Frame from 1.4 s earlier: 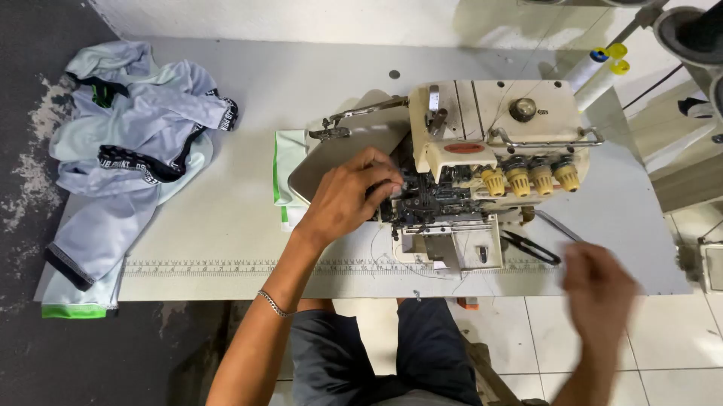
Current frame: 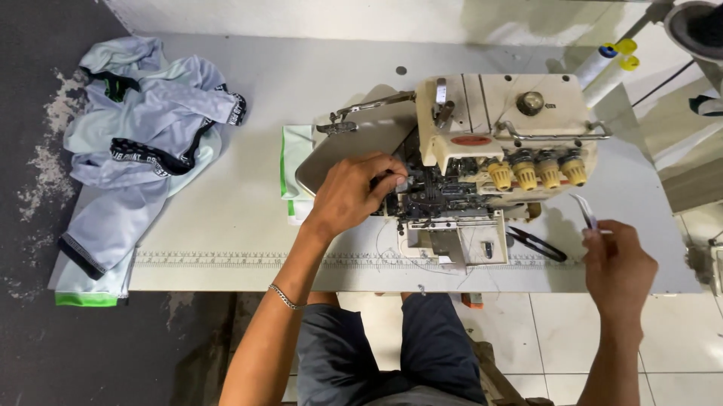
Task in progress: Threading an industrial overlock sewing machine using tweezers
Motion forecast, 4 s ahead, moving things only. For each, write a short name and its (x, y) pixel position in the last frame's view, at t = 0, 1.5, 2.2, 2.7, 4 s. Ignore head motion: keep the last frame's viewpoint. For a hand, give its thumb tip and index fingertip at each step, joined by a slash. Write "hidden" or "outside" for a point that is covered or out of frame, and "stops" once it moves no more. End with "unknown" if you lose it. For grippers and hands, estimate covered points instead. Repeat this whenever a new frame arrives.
curved metal tweezers: (590, 220) (505, 231) (507, 215) (483, 201) (474, 196)
right hand: (592, 231)/(598, 226) (484, 230)/(478, 216) (482, 214)/(482, 203) (458, 201)/(462, 192) (450, 190)/(451, 187)

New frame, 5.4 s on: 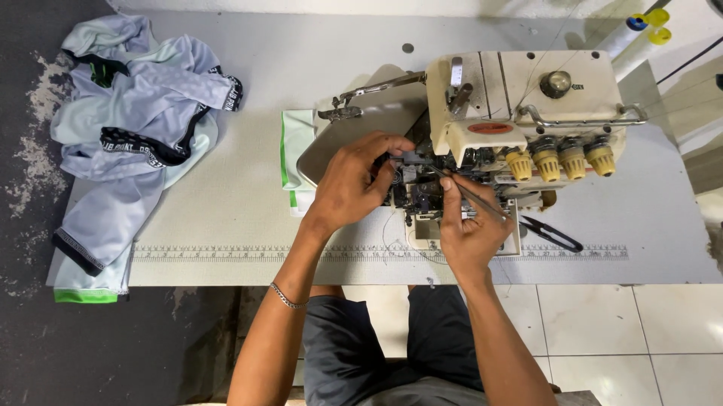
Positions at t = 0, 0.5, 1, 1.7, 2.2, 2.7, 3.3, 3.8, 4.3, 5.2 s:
curved metal tweezers: (470, 195) (471, 195) (470, 195) (472, 197) (472, 198) (471, 200) (460, 204) (485, 203) (467, 201) (476, 200)
left hand: (391, 163)/(413, 147) (394, 167)/(413, 148) (393, 163)/(411, 146) (394, 163)/(409, 149) (393, 163)/(409, 148) (394, 163)/(408, 147) (395, 163)/(408, 146) (391, 174)/(386, 154) (397, 178)/(387, 164) (407, 175)/(404, 168)
right hand: (448, 180)/(450, 180) (448, 178)/(450, 179) (446, 178)/(448, 179) (448, 178)/(448, 180) (448, 179)/(448, 181) (451, 185)/(456, 183) (445, 188)/(448, 186) (465, 188)/(463, 185) (448, 187)/(451, 185) (457, 189)/(459, 186)

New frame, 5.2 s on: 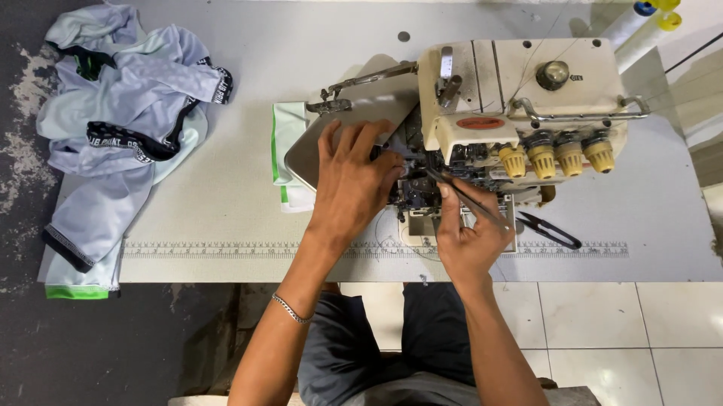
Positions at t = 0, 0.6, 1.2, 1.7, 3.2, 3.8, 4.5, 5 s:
curved metal tweezers: (467, 198) (459, 190) (462, 189) (459, 188) (458, 199) (478, 206) (449, 212) (472, 205)
right hand: (448, 186)/(449, 183) (437, 180)/(441, 176) (440, 177)/(442, 176) (433, 174)/(438, 175) (433, 188)/(439, 182) (459, 197)/(464, 185) (429, 194)/(432, 189) (455, 194)/(455, 188)

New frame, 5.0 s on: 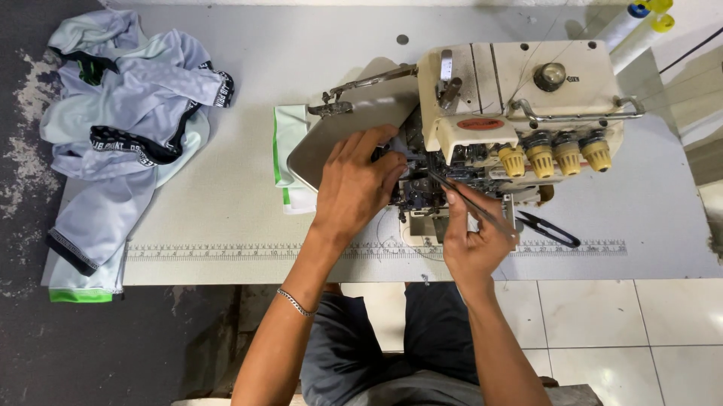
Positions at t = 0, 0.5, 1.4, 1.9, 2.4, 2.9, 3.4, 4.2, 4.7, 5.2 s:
curved metal tweezers: (472, 204) (462, 194) (464, 191) (453, 211) (461, 207) (502, 212) (533, 215) (626, 266) (519, 223) (474, 188)
left hand: (402, 166)/(397, 164) (399, 166)/(397, 164) (398, 168)/(399, 163) (399, 169)/(400, 165) (400, 171)/(401, 166) (428, 187)/(439, 173) (426, 178)/(427, 165) (372, 161)/(378, 159) (378, 168)/(388, 166) (401, 169)/(401, 167)
right hand: (455, 193)/(456, 187) (441, 182)/(446, 177) (443, 182)/(448, 177) (433, 198)/(441, 189) (446, 197)/(446, 191) (475, 197)/(480, 194) (508, 200)/(510, 198) (657, 285)/(622, 244) (518, 224)/(513, 211) (487, 189)/(485, 193)

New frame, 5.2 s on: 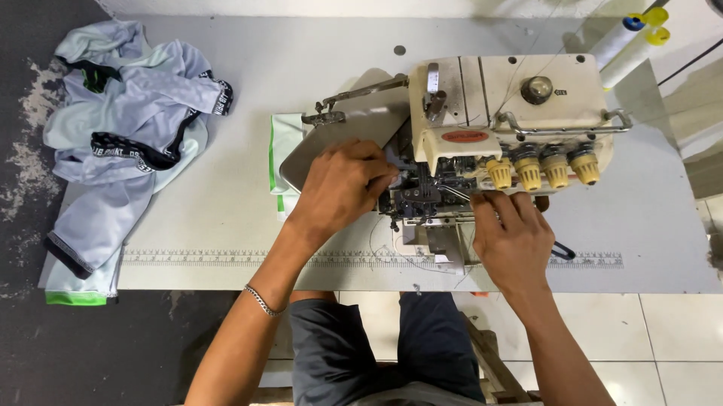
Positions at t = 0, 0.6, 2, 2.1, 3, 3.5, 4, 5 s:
left hand: (392, 178)/(392, 176) (394, 178)/(389, 177) (381, 164)/(378, 158) (367, 165)/(367, 157) (382, 170)/(387, 178) (392, 180)/(396, 187) (319, 108)/(318, 103) (367, 169)/(369, 166)
right hand: (478, 199)/(476, 203) (467, 209)/(476, 217) (623, 132)/(597, 156) (663, 188)/(630, 176) (456, 199)/(458, 199) (454, 203)/(455, 200) (627, 135)/(609, 134) (586, 155)/(587, 141)

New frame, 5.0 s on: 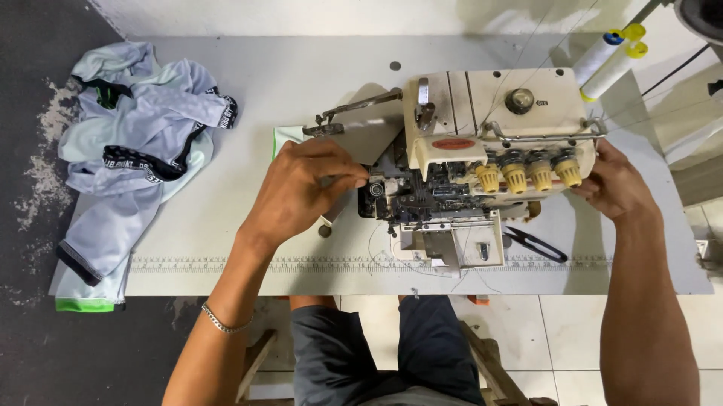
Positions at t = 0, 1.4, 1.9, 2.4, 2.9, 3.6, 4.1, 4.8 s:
left hand: (365, 177)/(367, 175) (386, 175)/(390, 183) (390, 177)/(395, 183) (393, 178)/(398, 182) (396, 176)/(399, 184) (395, 178)/(396, 187) (399, 172)/(401, 181) (399, 170)/(403, 181)
right hand: (575, 163)/(574, 150) (448, 204)/(454, 218) (443, 204)/(446, 209) (444, 205)/(448, 212) (442, 204)/(446, 205) stops

